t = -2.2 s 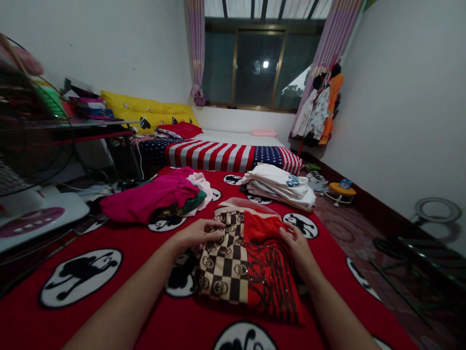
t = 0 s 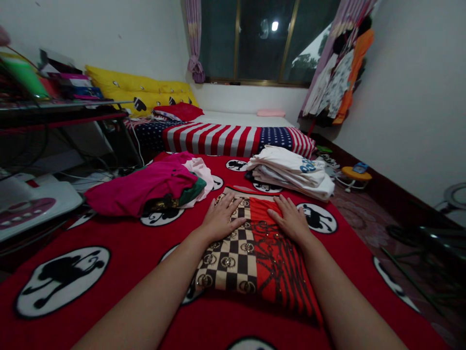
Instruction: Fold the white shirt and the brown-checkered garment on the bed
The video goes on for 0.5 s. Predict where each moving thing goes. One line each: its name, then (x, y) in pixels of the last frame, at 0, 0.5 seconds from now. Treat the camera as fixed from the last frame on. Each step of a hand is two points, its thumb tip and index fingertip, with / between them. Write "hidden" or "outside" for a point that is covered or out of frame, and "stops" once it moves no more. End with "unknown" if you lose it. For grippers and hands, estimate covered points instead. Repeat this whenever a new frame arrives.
left hand: (244, 219)/(242, 199) (215, 189)/(217, 188)
right hand: (270, 209)/(274, 197) (258, 216)/(260, 204)

